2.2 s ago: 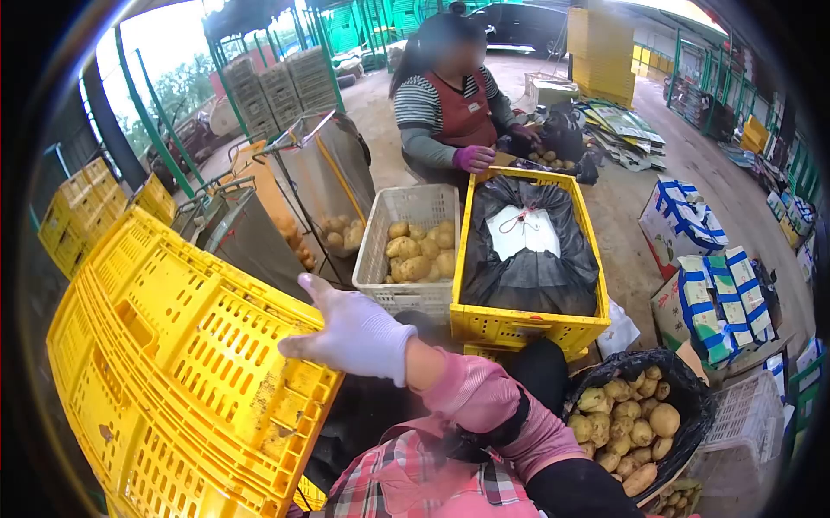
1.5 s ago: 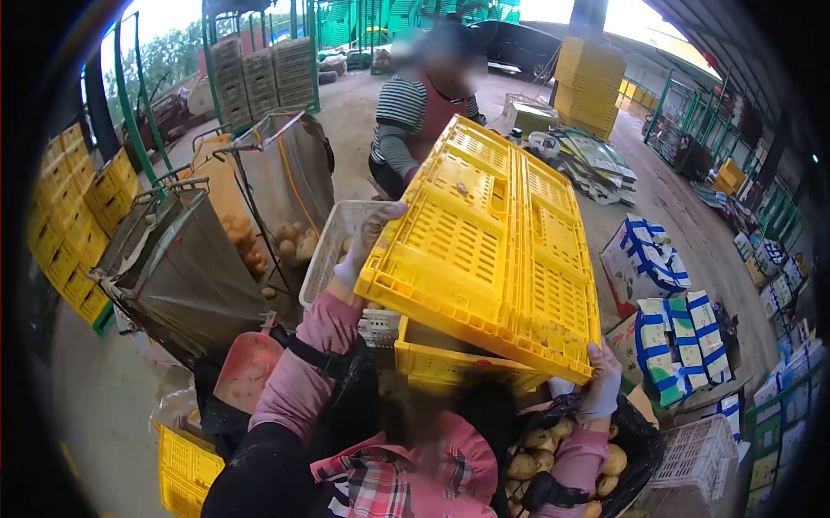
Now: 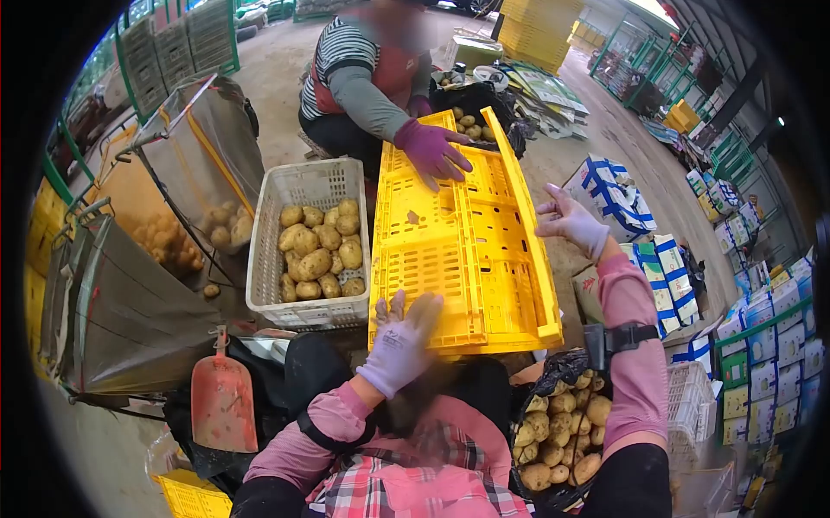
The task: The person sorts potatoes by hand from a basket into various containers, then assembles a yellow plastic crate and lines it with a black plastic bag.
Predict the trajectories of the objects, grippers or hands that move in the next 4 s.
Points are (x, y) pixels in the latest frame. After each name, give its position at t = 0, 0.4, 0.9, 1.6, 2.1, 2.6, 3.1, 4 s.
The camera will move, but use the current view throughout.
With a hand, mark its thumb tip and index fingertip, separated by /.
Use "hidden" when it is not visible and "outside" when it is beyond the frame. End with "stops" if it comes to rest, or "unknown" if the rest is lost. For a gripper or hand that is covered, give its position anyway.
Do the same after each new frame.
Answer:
yellow folding plastic crate: (460, 246) (463, 246) (463, 244) (478, 242) (484, 224) (479, 209) (456, 240) (472, 240)
black plastic liner bag: (266, 401) (266, 401) (266, 401) (266, 401) (266, 401) (266, 401) (240, 469) (198, 481)
left hand: (438, 346)/(435, 302) (413, 334)/(391, 292) (389, 325)/(369, 306) (387, 302)/(399, 272) (388, 298)/(391, 255) (389, 286)/(373, 250) (247, 468)/(243, 468) (213, 512)/outside
right hand: (532, 234)/(541, 193) (462, 283)/(483, 238) (541, 237)/(540, 193) (519, 303)/(528, 273) (467, 233)/(485, 255) (485, 288)/(493, 279) (465, 394)/(460, 345) (275, 508)/(254, 477)

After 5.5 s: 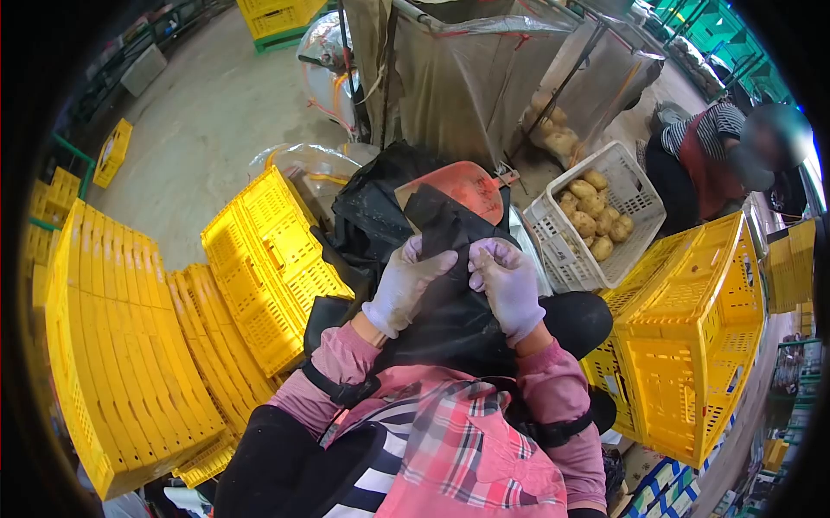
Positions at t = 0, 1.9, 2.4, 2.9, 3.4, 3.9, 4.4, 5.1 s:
black plastic liner bag: (447, 278) (736, 289) (783, 274) (756, 284) (764, 297) (758, 323) (787, 349) (773, 356)
left hand: (453, 256)/(449, 240) (619, 207)/(628, 212) (794, 194)/(803, 212) (736, 203)/(735, 198) (728, 268)/(720, 265) (723, 334)/(717, 314) (740, 349)/(744, 341) (749, 355)/(739, 352)

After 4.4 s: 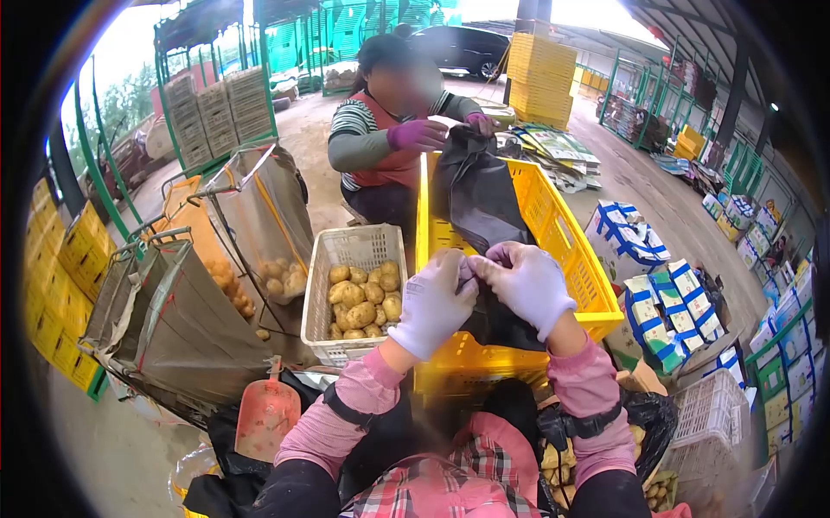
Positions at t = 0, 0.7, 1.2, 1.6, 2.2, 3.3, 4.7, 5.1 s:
black plastic liner bag: (482, 220) (481, 238) (476, 246) (487, 237) (507, 257) stops
beige fabric strap loop: hidden hidden hidden hidden hidden hidden (117, 376) (95, 363)
left hand: (470, 278)/(460, 273) (485, 264)/(476, 277) (410, 225)/(418, 230) (383, 264)/(393, 252) (411, 323)/(415, 310) (260, 423)/(257, 416) (146, 409)/(134, 408) (76, 333)/(78, 329)
right hand: (483, 259)/(494, 267) (492, 275)/(493, 270) (558, 241)/(549, 235) (602, 251)/(600, 241) (622, 323)/(625, 317) outside (485, 454)/(479, 439) (489, 450)/(485, 435)

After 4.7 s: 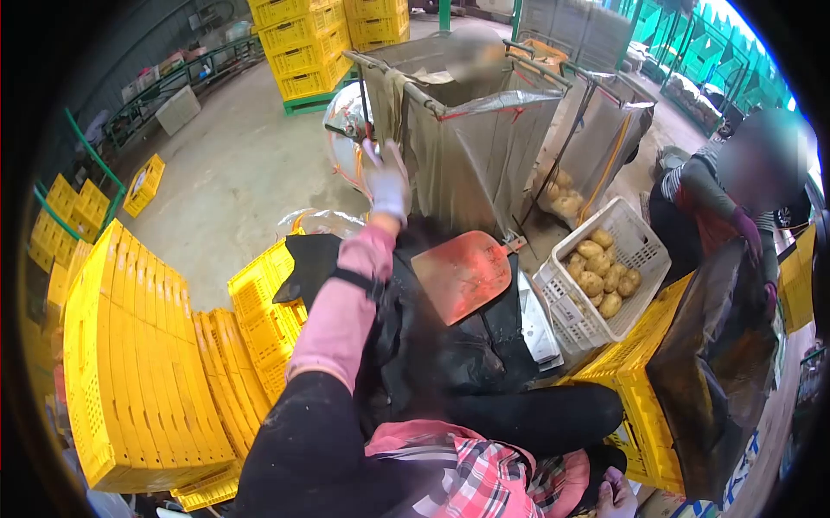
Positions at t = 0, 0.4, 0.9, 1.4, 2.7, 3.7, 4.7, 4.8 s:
beige fabric strap loop: (393, 101) (393, 68) (773, 370) (736, 463) (675, 433) (688, 411) stops
left hand: (392, 150)/(375, 138) (399, 30)/(404, 30) (798, 384)/(795, 376) (788, 247)/(781, 248) (675, 326)/(678, 330) outside outside outside
right hand: (606, 483)/(613, 469) (614, 484)/(620, 471) (754, 414)/(778, 353) unknown

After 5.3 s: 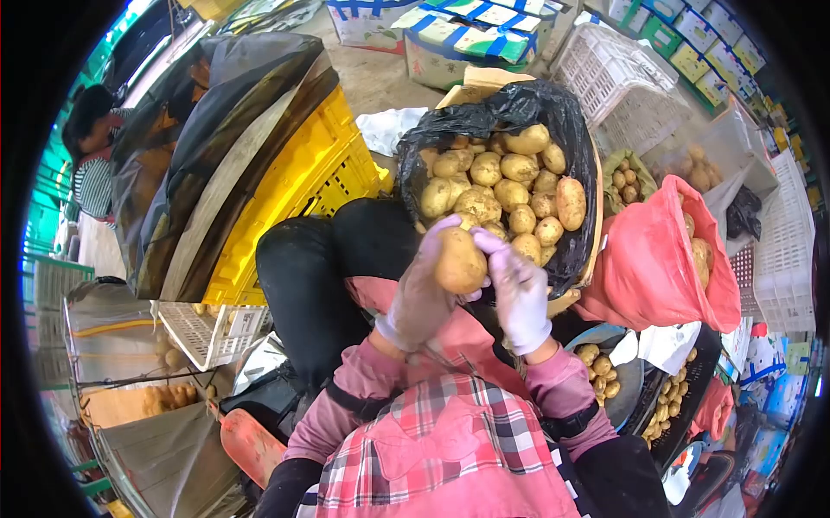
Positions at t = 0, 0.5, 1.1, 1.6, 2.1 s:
yellow folding plastic crate: (233, 175) (233, 175) (233, 175) (233, 175) (250, 177)
black plastic liner bag: (201, 149) (201, 149) (201, 149) (201, 149) (220, 144)
beige fabric strap loop: (220, 188) (220, 188) (220, 188) (220, 188) (268, 162)
yellow potato: hidden (486, 179) (472, 174) (486, 156) hidden
left hand: (435, 245)/(455, 218) (157, 177)/(156, 172) (176, 177)/(177, 155) (200, 323)/(200, 313) (246, 267)/(259, 259)
right hand: (494, 256)/(482, 236) (474, 178)/(478, 174) (469, 177)/(473, 160) (473, 160)/(483, 134) (361, 85)/(347, 99)

